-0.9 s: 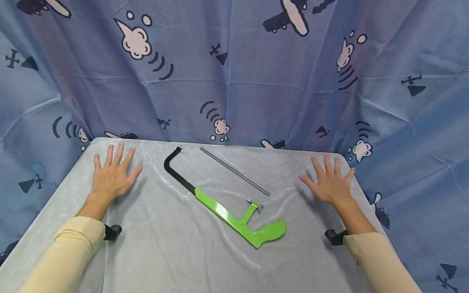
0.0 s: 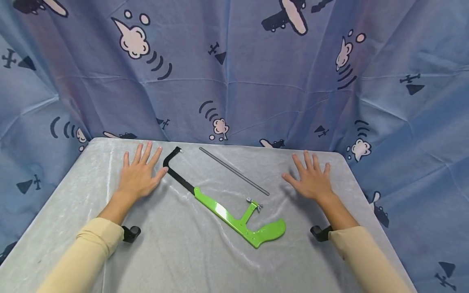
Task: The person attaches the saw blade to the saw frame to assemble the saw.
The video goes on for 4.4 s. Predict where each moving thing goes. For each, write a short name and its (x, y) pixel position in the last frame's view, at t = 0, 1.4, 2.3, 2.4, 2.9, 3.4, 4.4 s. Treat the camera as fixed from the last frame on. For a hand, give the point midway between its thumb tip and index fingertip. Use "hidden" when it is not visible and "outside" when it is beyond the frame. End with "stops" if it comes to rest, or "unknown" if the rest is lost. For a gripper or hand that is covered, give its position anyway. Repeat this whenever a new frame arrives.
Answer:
left hand: (173, 157) (214, 173) (228, 186) (230, 188) (239, 196) (248, 204) (253, 206)
right hand: (296, 164) (265, 175) (259, 183) stops

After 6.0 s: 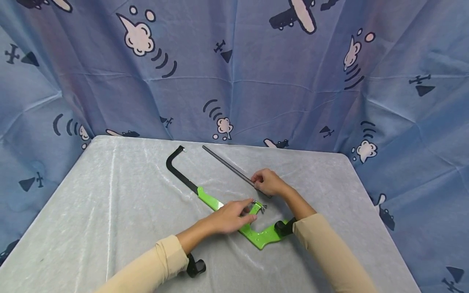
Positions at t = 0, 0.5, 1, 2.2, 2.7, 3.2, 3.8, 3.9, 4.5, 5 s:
metal saw blade: (236, 170) (235, 170) (233, 169) (224, 170) (221, 172) stops
right hand: (261, 183) (258, 182) (256, 181) (249, 184) (246, 183) (243, 184) stops

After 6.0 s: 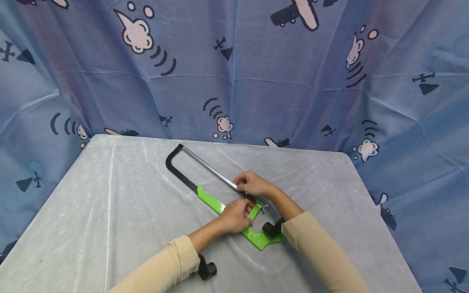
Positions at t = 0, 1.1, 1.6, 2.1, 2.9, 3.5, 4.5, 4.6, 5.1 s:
right hand: (243, 187) (244, 187) (244, 187) (246, 188) (246, 188) (252, 186) (278, 207) stops

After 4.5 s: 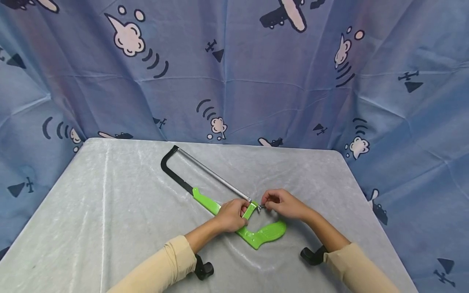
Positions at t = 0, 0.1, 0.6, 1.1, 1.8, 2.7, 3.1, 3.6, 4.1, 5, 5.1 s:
right hand: (272, 205) (272, 205) (271, 206) (270, 211) (267, 213) (268, 206) (271, 204) (271, 204) (271, 207) (268, 215) (268, 215)

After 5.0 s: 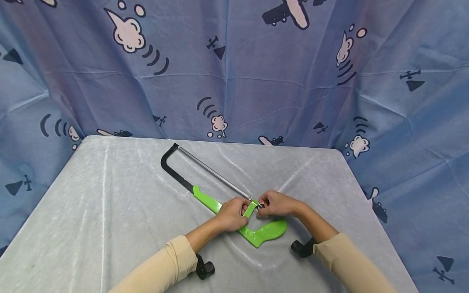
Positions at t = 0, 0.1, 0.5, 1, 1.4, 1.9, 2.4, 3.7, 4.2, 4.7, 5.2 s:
right hand: (269, 213) (269, 214) (269, 213) (268, 212) (270, 211) (269, 205) (271, 203) (271, 205) (271, 209) (269, 212) (267, 213)

